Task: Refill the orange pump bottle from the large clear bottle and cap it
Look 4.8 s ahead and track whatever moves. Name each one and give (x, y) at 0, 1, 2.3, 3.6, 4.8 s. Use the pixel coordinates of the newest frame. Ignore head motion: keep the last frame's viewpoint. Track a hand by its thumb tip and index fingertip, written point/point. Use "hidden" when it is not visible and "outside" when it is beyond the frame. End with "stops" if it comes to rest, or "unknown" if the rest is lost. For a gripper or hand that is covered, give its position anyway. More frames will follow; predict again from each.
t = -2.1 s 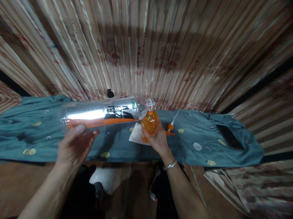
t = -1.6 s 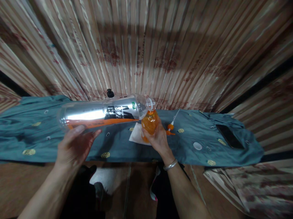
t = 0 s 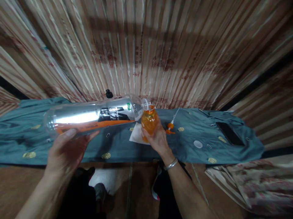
left hand: (85, 127)/(73, 123) (81, 127)/(70, 113) (88, 125)/(82, 119) (89, 130)/(75, 109) (88, 129)/(75, 107)

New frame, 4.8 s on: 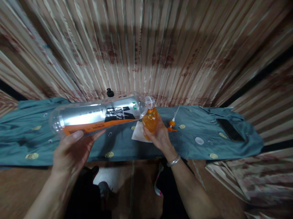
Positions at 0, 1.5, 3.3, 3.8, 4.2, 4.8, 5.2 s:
left hand: (90, 128)/(76, 106) (86, 127)/(74, 104) (89, 128)/(72, 102) (87, 127)/(72, 101) (86, 127)/(72, 102) (87, 127)/(73, 100) (85, 127)/(75, 104)

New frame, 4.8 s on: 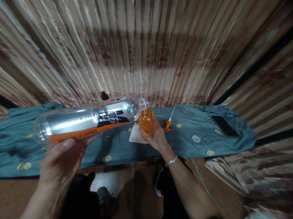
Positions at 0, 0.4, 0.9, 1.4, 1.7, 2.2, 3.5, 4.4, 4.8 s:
large clear bottle with silver and orange label: (93, 119) (93, 119) (93, 119) (94, 119) (94, 119) (95, 119) (100, 120) (103, 122) (105, 124)
left hand: (80, 132)/(65, 106) (78, 132)/(68, 109) (81, 132)/(70, 108) (80, 132)/(69, 108) (82, 132)/(64, 105) (84, 133)/(65, 106) (88, 135)/(70, 111) (89, 137)/(77, 117) (91, 141)/(85, 121)

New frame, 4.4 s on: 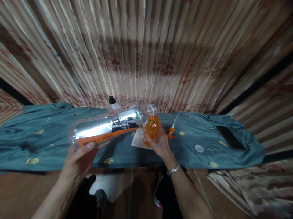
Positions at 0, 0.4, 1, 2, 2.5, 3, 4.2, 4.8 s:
left hand: (96, 139)/(87, 118) (98, 142)/(94, 123) (103, 140)/(94, 122) (104, 138)/(96, 119) (102, 139)/(97, 122) (100, 137)/(93, 123) (97, 135)/(90, 118) (101, 137)/(93, 120)

